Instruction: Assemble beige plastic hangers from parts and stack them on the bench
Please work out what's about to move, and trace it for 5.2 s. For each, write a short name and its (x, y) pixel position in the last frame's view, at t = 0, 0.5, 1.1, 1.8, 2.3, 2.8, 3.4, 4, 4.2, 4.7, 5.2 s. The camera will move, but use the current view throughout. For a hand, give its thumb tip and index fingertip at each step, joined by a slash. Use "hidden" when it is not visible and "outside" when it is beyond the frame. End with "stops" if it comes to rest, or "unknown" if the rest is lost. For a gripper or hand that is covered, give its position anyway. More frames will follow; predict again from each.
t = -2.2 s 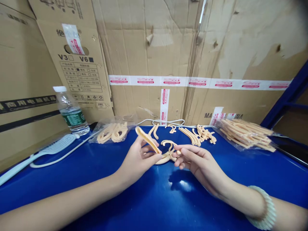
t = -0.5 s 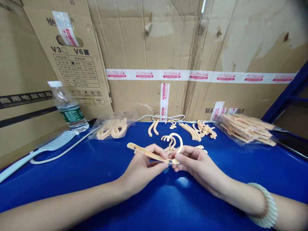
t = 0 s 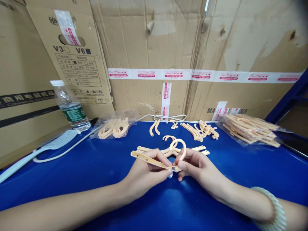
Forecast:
beige plastic hanger arm: (151, 160) (152, 163) (153, 159) (156, 149) (153, 147) (153, 147) (152, 146) (152, 145) (153, 146) (155, 146) (154, 148)
beige plastic hanger hook: (183, 147) (184, 149) (184, 151) (181, 146) (174, 138) (172, 138) (172, 138) (166, 140) (167, 144) (176, 149) (172, 151)
beige plastic hanger arm: (190, 130) (190, 130) (190, 130) (190, 130) (190, 130) (188, 129) (182, 126) (183, 135) (182, 140) (182, 143) (182, 143)
left hand: (173, 171)/(168, 168) (174, 175)/(167, 172) (176, 176)/(166, 172) (175, 170)/(169, 162) (174, 161)/(165, 156) (174, 161)/(164, 155) (174, 161)/(164, 155) (173, 160)/(163, 149) (175, 163)/(164, 151) (175, 165)/(167, 156) (176, 166)/(171, 157)
right hand: (175, 164)/(176, 165) (173, 166)/(177, 168) (173, 166)/(177, 170) (171, 164)/(176, 168) (194, 138)/(189, 137) (194, 135)/(191, 137) (196, 127)/(190, 128) (182, 150)/(179, 138) (178, 155)/(176, 149) (178, 161)/(174, 155) (178, 163)/(177, 157)

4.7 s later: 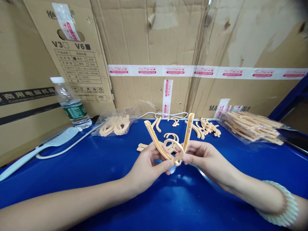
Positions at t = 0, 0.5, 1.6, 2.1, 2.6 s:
beige plastic hanger arm: (157, 143) (155, 145) (152, 141) (153, 134) (154, 154)
beige plastic hanger hook: (178, 146) (173, 148) (178, 134) (181, 120) (181, 137)
beige plastic hanger arm: (187, 138) (187, 138) (198, 141) (197, 138) (194, 154)
left hand: (177, 162)/(168, 153) (178, 163)/(173, 154) (173, 155)/(163, 150) (149, 129)/(147, 127) (146, 148)/(144, 149)
right hand: (180, 158)/(176, 152) (180, 160)/(179, 153) (180, 158)/(182, 152) (197, 145)/(196, 140) (197, 156)/(196, 153)

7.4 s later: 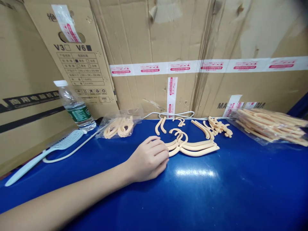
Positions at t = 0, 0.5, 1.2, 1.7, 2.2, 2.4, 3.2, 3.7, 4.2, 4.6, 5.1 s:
beige plastic hanger arm: (157, 126) (157, 126) (157, 126) (157, 126) (150, 126) (147, 121) (166, 143) (156, 157) (157, 164) (160, 160) (161, 158)
beige plastic hanger hook: (179, 119) (179, 119) (179, 119) (179, 119) (179, 119) (183, 115) (190, 141) (194, 144) (193, 145) (195, 146) (196, 147)
left hand: (168, 157)/(169, 160) (154, 132)/(159, 132) (146, 136)/(160, 133) (148, 134)/(158, 134) (149, 132)/(154, 135) (147, 128)/(153, 130) (177, 159)/(167, 144) (178, 163)/(180, 162) (180, 168)/(184, 166) (181, 168)/(184, 165) (180, 168)/(183, 163)

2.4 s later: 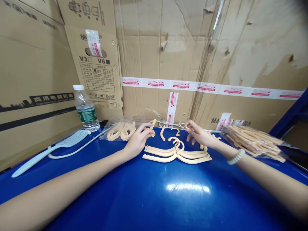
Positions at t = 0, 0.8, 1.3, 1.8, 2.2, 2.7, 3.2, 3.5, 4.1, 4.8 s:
beige plastic hanger arm: (152, 127) (168, 146) (160, 156) (160, 162) (162, 159) (163, 157) (164, 158) (165, 158) (167, 152) (165, 149)
beige plastic hanger hook: (182, 125) (187, 144) (190, 146) (189, 147) (190, 148) (191, 148) (192, 149) (192, 151) (190, 151) (181, 142)
left hand: (149, 134)/(154, 136) (175, 161)/(167, 148) (176, 165)/(177, 164) (177, 169)/(181, 167) (177, 170)/(180, 167) (177, 169)/(180, 165) (178, 171)/(180, 168) (178, 172)/(183, 169) (179, 169)/(173, 161) (179, 164)/(173, 156)
right hand: (185, 128)/(185, 128) (184, 158)/(185, 158) (183, 159)/(181, 161) (181, 160)/(181, 162) (182, 160)/(182, 162) (182, 158)/(183, 162) (183, 163)/(182, 162) (182, 163)/(184, 164) (179, 164)/(181, 166) (195, 140)/(194, 142)

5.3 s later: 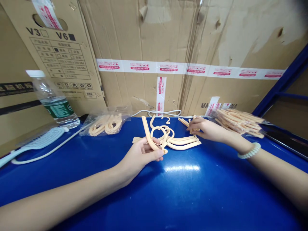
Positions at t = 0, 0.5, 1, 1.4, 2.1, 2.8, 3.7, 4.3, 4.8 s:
beige plastic hanger arm: (149, 139) (149, 139) (149, 139) (149, 139) (149, 138) (151, 138) (140, 125) (149, 148) (150, 148)
beige plastic hanger hook: (164, 131) (163, 131) (163, 131) (162, 133) (158, 140) (167, 132) (167, 110) (171, 130) (170, 131)
beige plastic hanger arm: (186, 124) (184, 123) (176, 126) (183, 122) (181, 135) (184, 137) (179, 132) (185, 148) (184, 147)
left hand: (167, 152)/(160, 144) (167, 152)/(160, 143) (167, 153)/(159, 144) (166, 155)/(160, 145) (168, 157)/(163, 147) (166, 156)/(163, 146) (140, 126)/(139, 123) (140, 145)/(137, 144) (138, 150)/(138, 151)
right hand: (191, 131)/(186, 133) (194, 113)/(191, 116) (188, 123)/(186, 124) (176, 141)/(176, 129) (169, 155)/(169, 148) (169, 158)/(170, 153) (190, 133)/(187, 131) (200, 147)/(200, 145) (196, 150)/(199, 146)

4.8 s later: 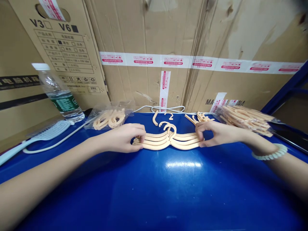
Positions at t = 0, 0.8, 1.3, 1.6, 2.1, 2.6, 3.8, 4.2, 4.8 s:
right hand: (200, 146)/(203, 143) (194, 132)/(198, 133) (194, 145)/(196, 140) (193, 147)/(196, 145) (192, 147)/(196, 145) (193, 147)/(197, 146) (193, 147)/(197, 146) (194, 147)/(198, 146) (186, 128)/(188, 128)

